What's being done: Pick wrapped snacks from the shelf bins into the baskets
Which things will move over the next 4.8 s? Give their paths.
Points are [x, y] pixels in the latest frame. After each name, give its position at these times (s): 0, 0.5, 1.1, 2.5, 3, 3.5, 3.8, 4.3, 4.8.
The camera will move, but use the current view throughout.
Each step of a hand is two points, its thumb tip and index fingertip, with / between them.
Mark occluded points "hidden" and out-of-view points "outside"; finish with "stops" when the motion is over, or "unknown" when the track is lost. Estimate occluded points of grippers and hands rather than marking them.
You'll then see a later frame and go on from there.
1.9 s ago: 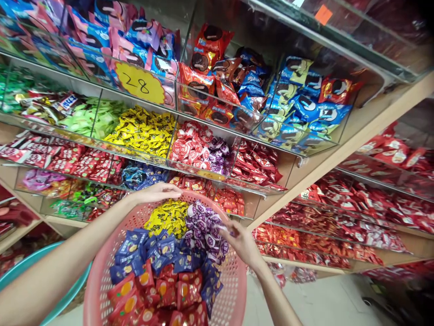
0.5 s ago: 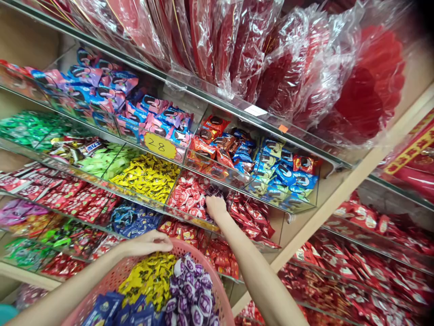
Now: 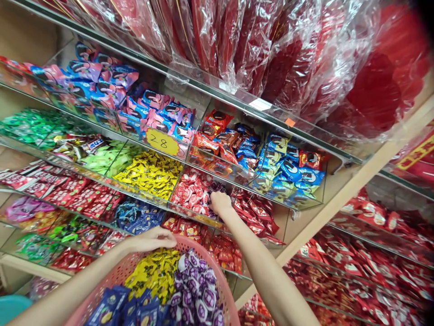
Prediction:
pink plastic basket of candies: [155, 312] [153, 313] outside [157, 313] [161, 300] [162, 296] [162, 299] outside outside
purple and white wrapped candy: hidden hidden hidden hidden hidden hidden [222, 211] [175, 245] [173, 245]
left hand: [176, 244]/[175, 249] [177, 244]/[176, 249] [178, 244]/[177, 249] [177, 244]/[176, 249] [177, 243]/[173, 249] [177, 243]/[174, 249] [177, 239]/[173, 249] [179, 235]/[176, 250] [173, 254]/[175, 246]
right hand: [209, 203]/[212, 200] [214, 206]/[217, 200] [210, 247]/[208, 251] [223, 210]/[222, 210] unknown

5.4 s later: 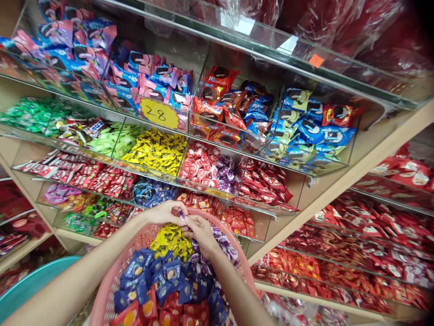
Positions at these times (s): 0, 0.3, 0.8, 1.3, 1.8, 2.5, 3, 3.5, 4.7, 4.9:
pink plastic basket of candies: [172, 288] [172, 289] [171, 289] [171, 300] [171, 301] [172, 288] [174, 279] [173, 277] [171, 290] [171, 288]
purple and white wrapped candy: [182, 216] [193, 217] [189, 220] [224, 223] hidden hidden hidden hidden hidden hidden
left hand: [186, 225]/[187, 217] [187, 217]/[184, 220] [187, 220]/[182, 222] [189, 217]/[191, 216] [190, 217]/[190, 218] [189, 217]/[190, 219] [190, 218]/[189, 221] [190, 219]/[188, 222] [187, 220]/[186, 221] [185, 222]/[185, 222]
right hand: [186, 216]/[185, 220] [191, 220]/[193, 211] [194, 217]/[191, 219] [228, 223]/[225, 221] [241, 292]/[234, 278] [234, 263]/[234, 251] [220, 166]/[221, 164] [221, 172]/[223, 168] [192, 229]/[194, 221] [189, 229]/[192, 222]

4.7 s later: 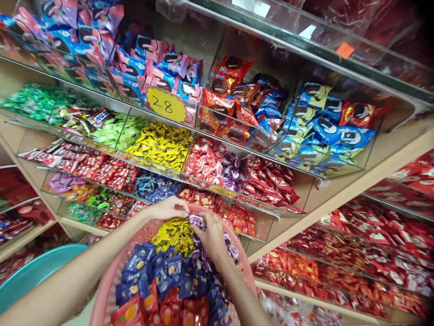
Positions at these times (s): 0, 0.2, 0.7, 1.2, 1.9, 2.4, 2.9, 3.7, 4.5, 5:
pink plastic basket of candies: [172, 284] [171, 283] [171, 287] [172, 293] [174, 270] [176, 272] [173, 274] [174, 280] [172, 286] [171, 286]
purple and white wrapped candy: hidden hidden hidden hidden hidden hidden hidden [230, 192] [189, 232] [209, 227]
right hand: [194, 225]/[196, 217] [191, 225]/[195, 218] [198, 218]/[196, 222] [234, 268]/[233, 258] [241, 254]/[238, 244] [234, 169]/[231, 171] [225, 170]/[229, 170] [231, 194]/[233, 188] [194, 230]/[193, 227] [215, 230]/[214, 227]

